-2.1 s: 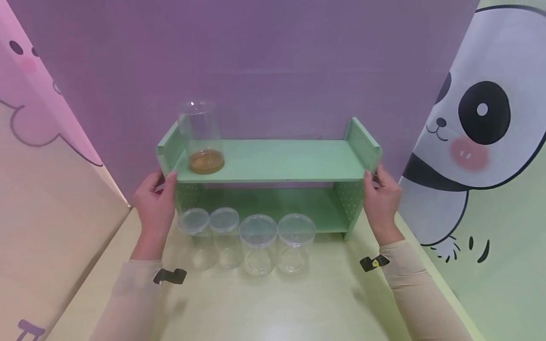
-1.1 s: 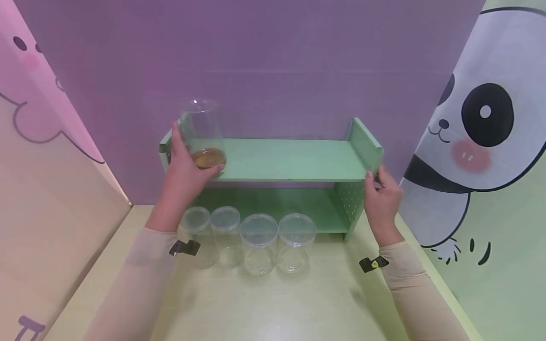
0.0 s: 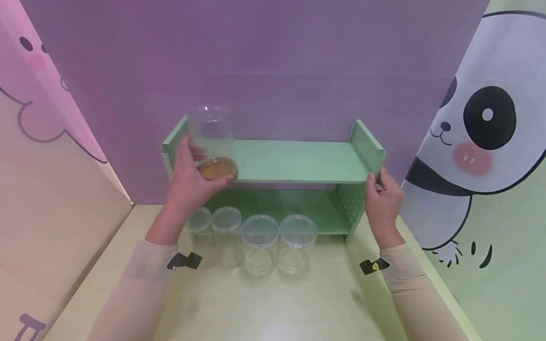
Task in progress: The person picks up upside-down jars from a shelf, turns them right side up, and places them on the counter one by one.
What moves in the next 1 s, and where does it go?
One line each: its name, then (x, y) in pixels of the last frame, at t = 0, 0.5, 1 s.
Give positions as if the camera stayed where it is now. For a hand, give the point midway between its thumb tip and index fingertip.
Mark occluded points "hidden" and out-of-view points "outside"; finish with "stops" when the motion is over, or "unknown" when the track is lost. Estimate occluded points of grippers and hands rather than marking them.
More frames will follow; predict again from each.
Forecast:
clear jar with orange lid: (214, 147) (226, 165) (246, 188)
left hand: (207, 153) (221, 172) (237, 194)

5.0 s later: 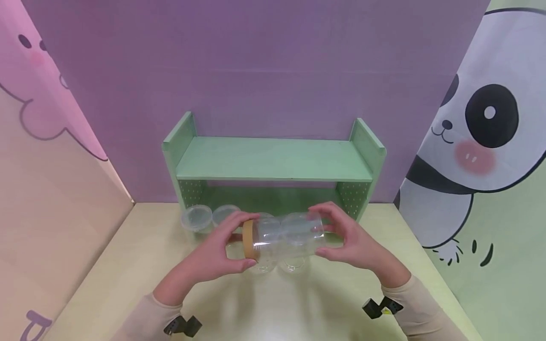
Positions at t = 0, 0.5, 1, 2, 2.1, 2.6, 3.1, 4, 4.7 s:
clear jar with orange lid: (284, 237) (283, 234) (274, 241) (279, 250) (279, 251) (282, 249) (286, 247) (303, 245) (343, 229)
left hand: (252, 237) (246, 228) (256, 220) (279, 231) (278, 231) (264, 223) (183, 176) (170, 165) (172, 164)
right hand: (304, 229) (298, 239) (284, 254) (275, 244) (274, 244) (276, 242) (281, 242) (299, 238) (337, 225)

